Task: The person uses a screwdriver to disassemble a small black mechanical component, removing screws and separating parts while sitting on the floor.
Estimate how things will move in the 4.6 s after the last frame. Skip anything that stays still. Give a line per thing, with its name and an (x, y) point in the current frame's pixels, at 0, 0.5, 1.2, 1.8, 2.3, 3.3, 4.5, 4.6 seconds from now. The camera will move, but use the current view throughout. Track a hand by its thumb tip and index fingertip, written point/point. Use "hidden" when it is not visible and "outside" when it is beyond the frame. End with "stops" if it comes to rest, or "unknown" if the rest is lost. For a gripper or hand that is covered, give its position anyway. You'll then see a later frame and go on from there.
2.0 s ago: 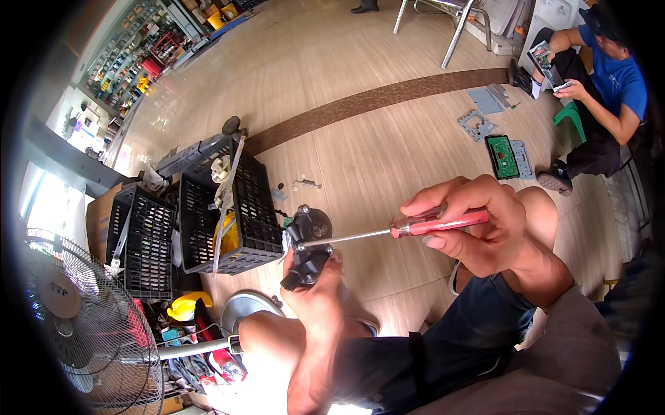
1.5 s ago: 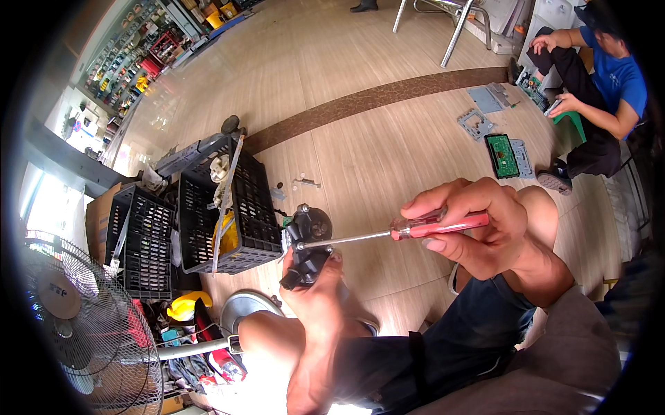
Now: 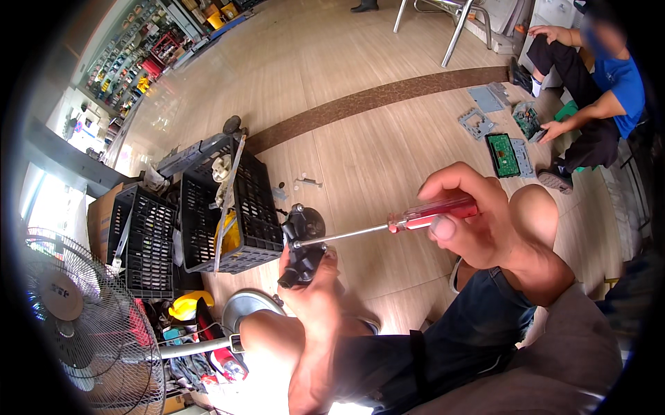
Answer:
red-handled screwdriver: (393, 225) (395, 229) (398, 226) (403, 228) stops
right hand: (426, 225)/(427, 195) (422, 234)/(424, 195) (419, 227)/(430, 204) (422, 221)/(437, 207) (421, 220)/(434, 208) (420, 231)/(424, 203) (437, 202)/(425, 185) (442, 202)/(430, 185)

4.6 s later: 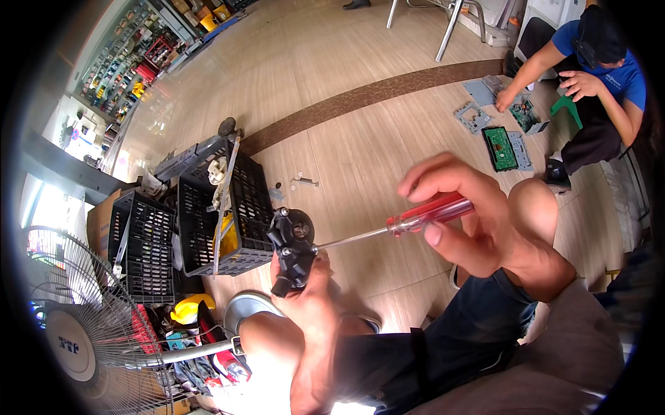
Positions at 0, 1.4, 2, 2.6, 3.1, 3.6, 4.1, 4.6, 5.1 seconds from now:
red-handled screwdriver: (396, 226) (399, 224) (401, 225) (399, 229) (417, 214) (427, 234) (422, 171) (407, 190) (402, 196)
black mechanical component: (293, 250) (291, 252) (291, 253) (292, 253) (296, 250) (320, 249) (312, 251) stops
left hand: (323, 254)/(303, 245) (322, 255)/(301, 247) (322, 257)/(301, 248) (319, 258)/(296, 248) (323, 256)/(307, 246) (348, 259)/(316, 237) (336, 256)/(303, 238) (337, 256)/(320, 246) (335, 258)/(318, 250)
right hand: (434, 201)/(421, 184) (438, 210)/(426, 191) (437, 209)/(426, 187) (437, 214)/(429, 187) (460, 192)/(451, 170) (397, 195)/(401, 192) (476, 119)/(450, 121) (477, 161)/(449, 150) (474, 166)/(444, 156)

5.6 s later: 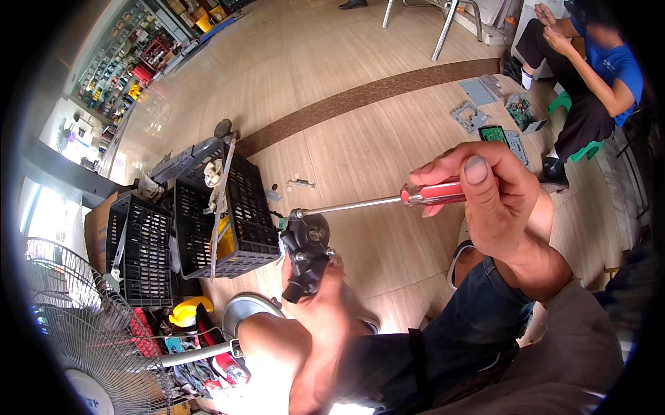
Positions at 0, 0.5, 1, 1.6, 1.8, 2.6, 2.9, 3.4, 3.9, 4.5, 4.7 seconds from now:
red-handled screwdriver: (402, 197) (391, 200) (390, 200) (385, 199) (391, 201) (387, 201) (388, 200) (396, 203) (392, 203) (396, 200) (472, 184)
black mechanical component: (306, 254) (289, 260) stops
left hand: (334, 261)/(317, 252) (316, 266)/(281, 247) (318, 261)/(279, 245) (314, 262)/(273, 247) unknown
right hand: (473, 167)/(445, 160) (441, 161)/(421, 168) (455, 170)/(434, 158) (466, 171)/(437, 162) (460, 175)/(435, 155) (460, 165)/(438, 157) (467, 168)/(443, 156) (464, 179)/(444, 155) (454, 180)/(442, 156) (446, 192)/(448, 169) (503, 136)/(488, 139)

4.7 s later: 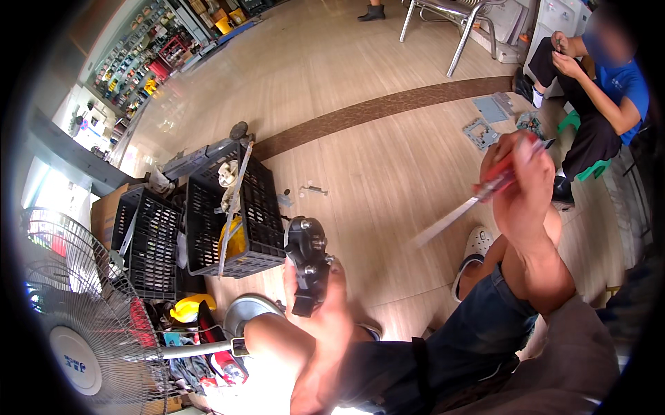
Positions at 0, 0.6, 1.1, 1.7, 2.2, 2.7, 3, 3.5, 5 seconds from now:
red-handled screwdriver: (481, 195) (423, 232) (421, 233) (421, 250) (419, 240) (423, 244) (421, 239) (423, 246) (425, 245)
black mechanical component: (308, 264) (357, 272) stops
left hand: (332, 265)/(301, 246) (375, 275)/(349, 254) stops
right hand: (511, 152)/(498, 154) (385, 239)/(389, 236) (381, 236)/(379, 249) (383, 247)/(384, 234) (380, 245)/(383, 237) (381, 247)/(383, 231) stops

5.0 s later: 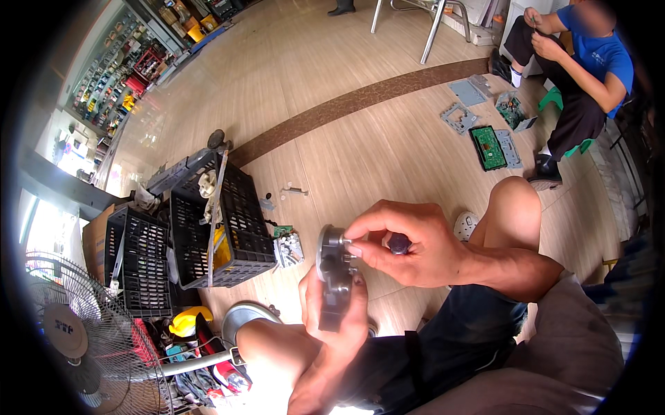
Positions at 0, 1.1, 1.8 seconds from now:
red-handled screwdriver: (399, 244) (388, 291) (390, 293)
right hand: (356, 248)/(351, 233) (353, 300)/(347, 278) (353, 293)/(342, 278)

